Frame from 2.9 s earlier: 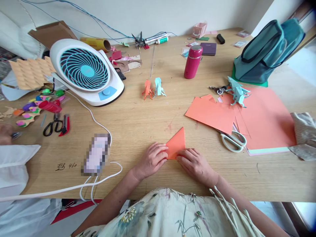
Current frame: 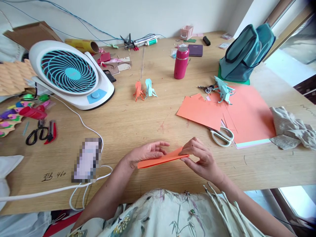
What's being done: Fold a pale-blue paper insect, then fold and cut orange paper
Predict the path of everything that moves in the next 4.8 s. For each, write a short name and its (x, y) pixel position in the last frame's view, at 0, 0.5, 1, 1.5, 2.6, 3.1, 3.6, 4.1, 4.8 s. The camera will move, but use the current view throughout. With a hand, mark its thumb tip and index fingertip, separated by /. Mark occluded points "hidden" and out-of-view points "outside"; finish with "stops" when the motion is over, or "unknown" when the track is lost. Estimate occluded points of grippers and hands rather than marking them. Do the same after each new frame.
folded orange paper: (164, 158) (177, 162) (176, 163) (176, 165) (168, 144) (170, 152) (170, 153) (171, 155) (172, 150)
left hand: (164, 155)/(170, 145) (172, 153)/(174, 151) (168, 152)/(172, 152) (167, 154)/(171, 153) (157, 146)/(158, 138) (159, 153)/(165, 146) (160, 154)/(166, 148) (160, 155)/(166, 147) (155, 150)/(156, 144)
right hand: (182, 157)/(180, 157) (178, 150)/(178, 154) (177, 149)/(176, 155) (176, 149)/(172, 152) (178, 147)/(181, 155) (175, 145)/(173, 138) (176, 143)/(175, 146) (175, 143)/(174, 145) (184, 139)/(184, 142)

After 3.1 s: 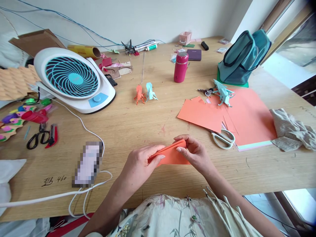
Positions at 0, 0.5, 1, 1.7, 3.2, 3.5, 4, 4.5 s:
folded orange paper: (172, 155) (172, 156) (173, 158) (174, 153) (159, 158) stops
left hand: (161, 156)/(167, 149) (162, 157)/(169, 150) (162, 158)/(168, 150) (157, 153)/(158, 147) (160, 135)/(153, 140) (162, 136)/(160, 135) (161, 144)/(165, 137) (162, 145)/(166, 137)
right hand: (177, 147)/(175, 141) (178, 146)/(177, 149) (177, 146)/(176, 148) (186, 141)/(185, 144) (172, 157)/(168, 150) (170, 160)/(167, 153) stops

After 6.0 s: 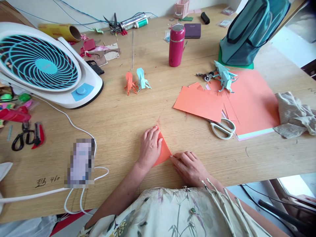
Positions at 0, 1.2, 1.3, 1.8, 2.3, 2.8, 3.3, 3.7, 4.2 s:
folded orange paper: (161, 151) (162, 151) (162, 151) (158, 161) (170, 163) (171, 167) stops
left hand: (160, 138)/(162, 131) (162, 138)/(162, 131) (162, 139)/(162, 130) (163, 144)/(166, 145) (165, 148)/(165, 152) (168, 153)/(169, 154) (168, 153)/(168, 155) stops
right hand: (176, 163)/(170, 158) (175, 162)/(172, 156) (170, 160)/(172, 155) (171, 153)/(172, 154) (174, 153)/(175, 155) stops

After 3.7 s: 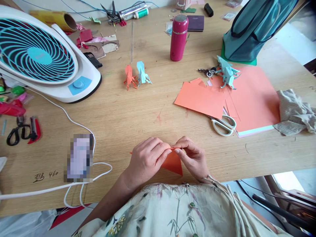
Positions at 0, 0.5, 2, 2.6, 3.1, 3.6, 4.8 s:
folded orange paper: (172, 162) (173, 163) (169, 153) (159, 150) (158, 150) (158, 150) (162, 148)
left hand: (169, 149)/(169, 151) (170, 151)/(170, 153) (151, 141)/(150, 137) (154, 125)/(155, 129) (157, 125)/(159, 127) (158, 126)/(158, 121) (162, 137)/(163, 129)
right hand: (175, 149)/(174, 151) (175, 150)/(176, 153) (184, 144)/(184, 149) (175, 147)/(176, 151) (172, 150)/(170, 144) (170, 150)/(168, 145) (172, 153)/(169, 147)

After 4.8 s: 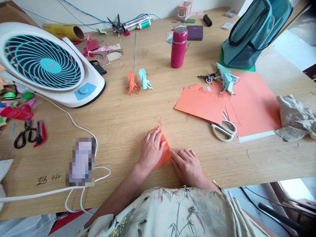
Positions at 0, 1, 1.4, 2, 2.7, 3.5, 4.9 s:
folded orange paper: (163, 152) (163, 150) (163, 150) (160, 146) (156, 152) stops
left hand: (163, 141)/(163, 133) (162, 141)/(165, 132) (162, 141)/(165, 132) (165, 153)/(164, 130) (164, 143)/(162, 130) (163, 132)/(162, 130) (161, 138)/(164, 129)
right hand: (173, 158)/(169, 151) (175, 168)/(167, 163) stops

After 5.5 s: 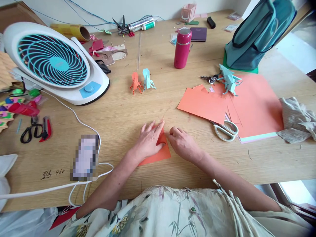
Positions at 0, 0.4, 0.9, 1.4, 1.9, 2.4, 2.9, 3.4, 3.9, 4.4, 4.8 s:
folded orange paper: (159, 150) (160, 150) (160, 150) (158, 149) (158, 149) (165, 151) (170, 143) (172, 139) (163, 132) (160, 130) (165, 128)
left hand: (163, 142)/(165, 122) (162, 143)/(165, 123) (164, 144)/(167, 124) (163, 132)/(166, 121) (158, 131)/(156, 124) (158, 136)/(154, 126) (166, 125)/(161, 127) (167, 115)/(164, 124) (157, 109)/(160, 118) (149, 100)/(154, 105) (149, 100)/(154, 105)
right hand: (170, 139)/(168, 139) (175, 150)/(169, 146) (179, 164)/(172, 160) (182, 162)/(174, 160) (184, 157)/(175, 154) (184, 154)/(176, 151) (180, 140)/(179, 132) (177, 126)/(177, 131) (175, 127)/(174, 134) (179, 128)/(180, 135) (186, 123)/(185, 133)

